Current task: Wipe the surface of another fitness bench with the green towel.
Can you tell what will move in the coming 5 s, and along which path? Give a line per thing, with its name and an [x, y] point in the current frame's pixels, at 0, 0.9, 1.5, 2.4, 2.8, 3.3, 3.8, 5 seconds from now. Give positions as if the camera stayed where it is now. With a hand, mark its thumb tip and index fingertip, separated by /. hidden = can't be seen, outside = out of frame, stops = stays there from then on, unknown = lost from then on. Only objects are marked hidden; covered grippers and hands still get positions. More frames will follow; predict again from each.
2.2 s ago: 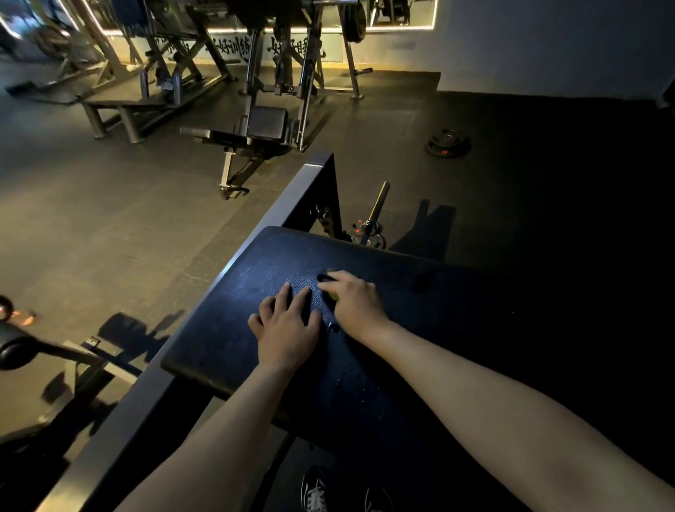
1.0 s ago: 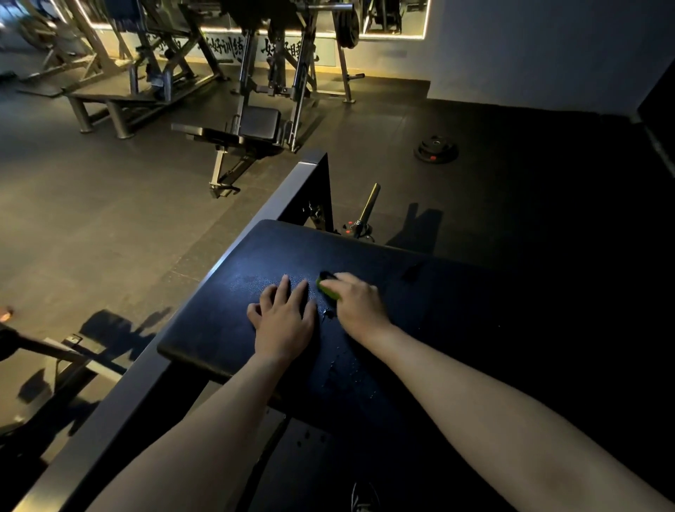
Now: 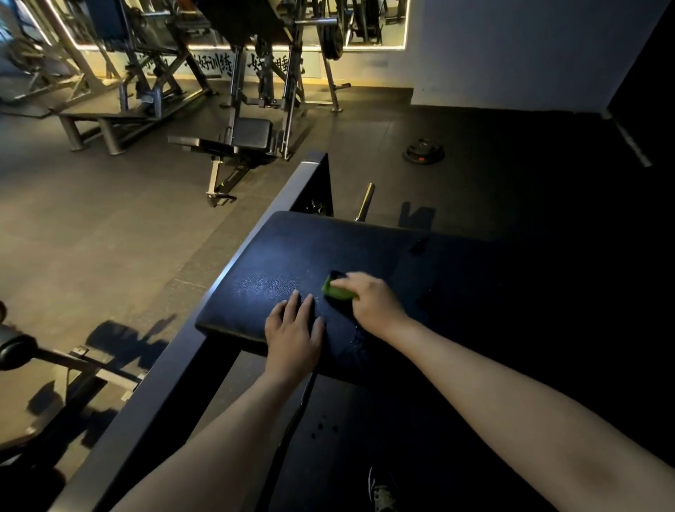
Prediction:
green towel with black trim: [337, 287] [358, 271] [330, 293] [330, 291] [315, 346] [272, 383] [277, 353] [306, 361]
left hand: [320, 317]/[307, 300] [313, 325]/[307, 296] [311, 327]/[307, 295] [304, 339]/[287, 313] [302, 354]/[284, 326] [278, 385]/[271, 372] [294, 360]/[286, 357] [322, 367]/[314, 362]
right hand: [353, 295]/[334, 284] [374, 289]/[360, 265] [348, 300]/[331, 288] [349, 304]/[330, 290] [328, 349]/[314, 344] [294, 395]/[282, 354] [351, 377]/[341, 336] [380, 384]/[374, 339]

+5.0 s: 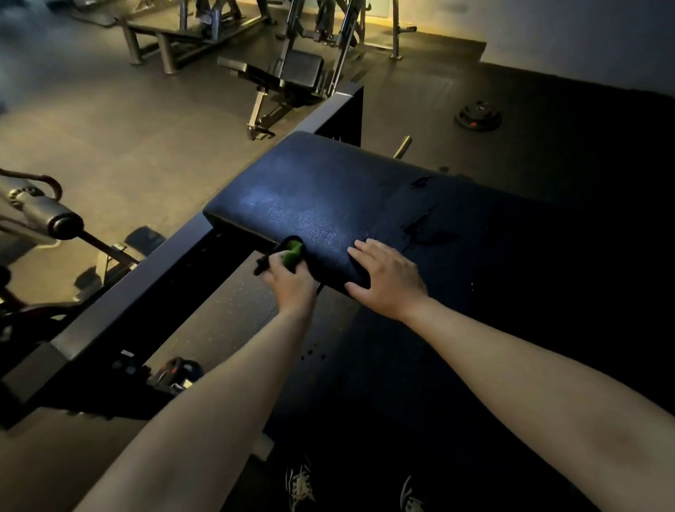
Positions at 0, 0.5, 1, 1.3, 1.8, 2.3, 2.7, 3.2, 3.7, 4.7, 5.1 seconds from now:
green towel with black trim: [289, 253] [314, 262] [302, 254] [321, 262] [333, 271] [346, 271] [388, 275] [378, 238] [352, 233] [384, 242] [430, 240]
left hand: [302, 261]/[297, 256] [330, 268]/[319, 268] [315, 256]/[308, 254] [336, 266]/[323, 269] [346, 285]/[341, 275] [363, 283]/[349, 282] [403, 294]/[392, 279] [384, 270]/[383, 255] [347, 258]/[357, 241] [360, 263]/[360, 236] [362, 261]/[358, 232]
right hand: [348, 283]/[352, 247] [349, 285]/[354, 252] [382, 284]/[384, 271] [392, 281]/[383, 271] [406, 287]/[386, 272] [414, 281]/[393, 277] [424, 276]/[406, 267] [426, 280]/[418, 264] [435, 283]/[424, 265] [404, 262]/[391, 246] [415, 250]/[436, 245]

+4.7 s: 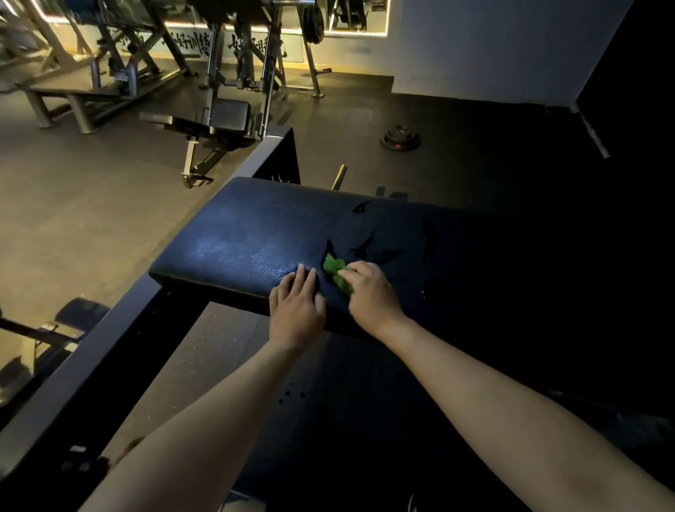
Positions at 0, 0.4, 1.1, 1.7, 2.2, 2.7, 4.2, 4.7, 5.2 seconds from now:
green towel with black trim: [336, 270] [377, 260] [391, 244] [357, 236] [316, 247] [336, 240] [334, 207] [354, 189] [370, 187]
left hand: [317, 294]/[313, 268] [320, 291]/[310, 265] [313, 274]/[310, 252] [313, 262]/[313, 248] [314, 262]/[305, 243] [315, 260]/[308, 243] [336, 228]/[316, 212] [342, 220]/[330, 205] [349, 213]/[326, 200]
right hand: [358, 285]/[343, 272] [366, 272]/[384, 263] [403, 255]/[394, 239] [370, 241]/[356, 236] [326, 257]/[313, 253] [344, 248]/[330, 243] [345, 215]/[329, 211] [359, 193]/[353, 187] [381, 193]/[367, 190]

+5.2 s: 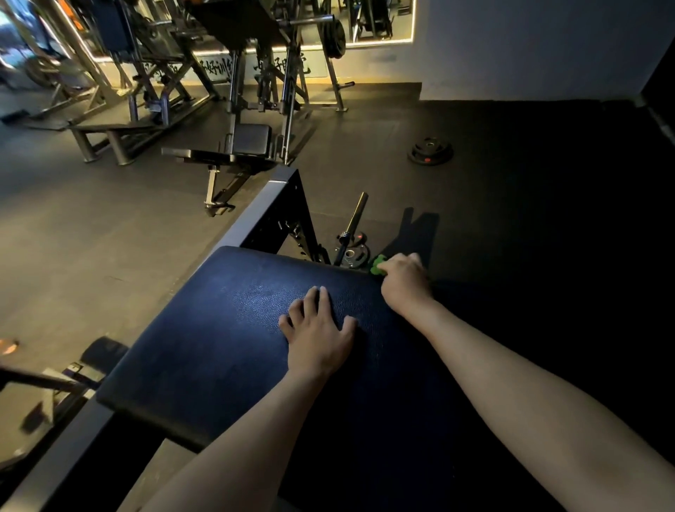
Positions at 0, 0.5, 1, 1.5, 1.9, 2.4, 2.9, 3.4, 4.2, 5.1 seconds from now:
green towel with black trim: [380, 265] [351, 274] [360, 281] [427, 284] [399, 297] [428, 304] [476, 302] [399, 358] [398, 487] [469, 331]
left hand: [348, 313]/[321, 288] [350, 317]/[334, 289] [376, 330]/[365, 299] [378, 334]/[364, 302] [378, 334]/[364, 302] [386, 352]/[372, 318] [388, 358]/[373, 321] [392, 371]/[377, 333] [350, 480]/[341, 450] [396, 428]/[361, 394]
right hand: [395, 275]/[377, 267] [375, 284]/[354, 275] [372, 299]/[356, 282] [444, 304]/[428, 285] [427, 316]/[403, 295] [440, 325]/[424, 302] [498, 325]/[475, 301] [417, 379]/[394, 358] [444, 496]/[417, 435] [492, 326]/[466, 308]

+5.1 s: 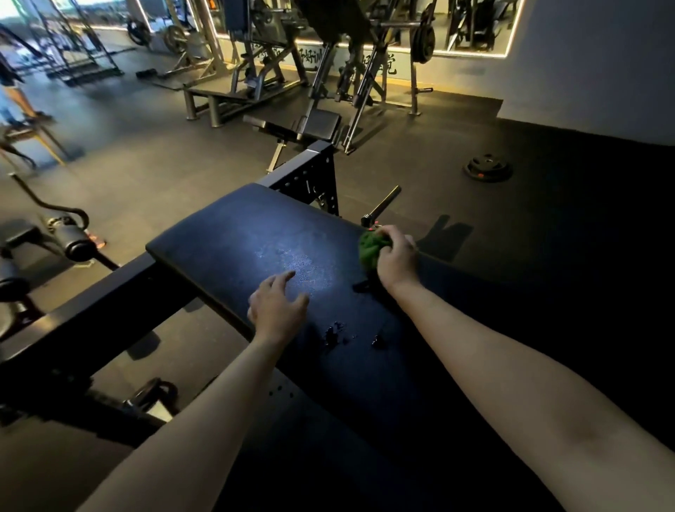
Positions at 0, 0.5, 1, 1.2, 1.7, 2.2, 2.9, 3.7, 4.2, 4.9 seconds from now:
green towel with black trim: [371, 250] [354, 259] [364, 255] [321, 280] [339, 267] [352, 272] [362, 284] [318, 314] [341, 305] [270, 309]
left hand: [302, 292]/[290, 269] [305, 313]/[279, 290] [302, 312]/[280, 289] [303, 309]/[282, 287] [304, 312]/[286, 288] [307, 315]/[287, 291] [293, 340]/[273, 304] [277, 355]/[274, 309] [277, 355]/[274, 309] [263, 350]/[245, 303]
right hand: [387, 250]/[374, 235] [355, 277]/[346, 268] [378, 264]/[368, 245] [326, 297]/[311, 292] [345, 286]/[332, 275] [365, 285]/[354, 266] [361, 304]/[357, 282] [325, 332]/[316, 314] [346, 328]/[338, 303] [270, 327]/[262, 318]

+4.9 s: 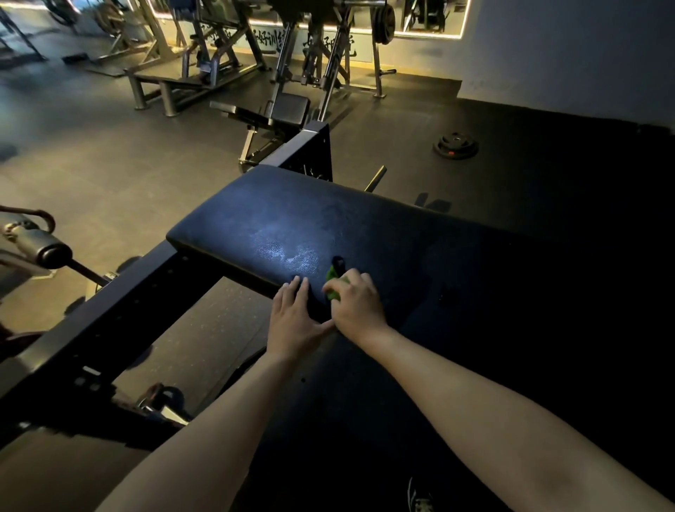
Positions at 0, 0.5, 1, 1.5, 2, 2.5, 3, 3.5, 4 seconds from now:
green towel with black trim: [335, 280] [330, 269] [322, 251] [278, 273] [242, 277] [263, 287] [257, 277] [294, 298] [263, 289]
left hand: [342, 317]/[301, 278] [311, 307]/[281, 271] [286, 310]/[278, 273] [275, 301]/[267, 272] [240, 284]/[232, 274] [285, 298]/[281, 295] [261, 292]/[253, 269] [296, 312]/[296, 288] [268, 296]/[257, 277]
right hand: [339, 296]/[327, 290] [341, 282]/[328, 278] [333, 263]/[323, 254] [286, 290]/[279, 276] [305, 293]/[299, 270] [307, 295]/[309, 282] [308, 295]/[308, 283] [320, 304]/[315, 295] [339, 311]/[338, 301]

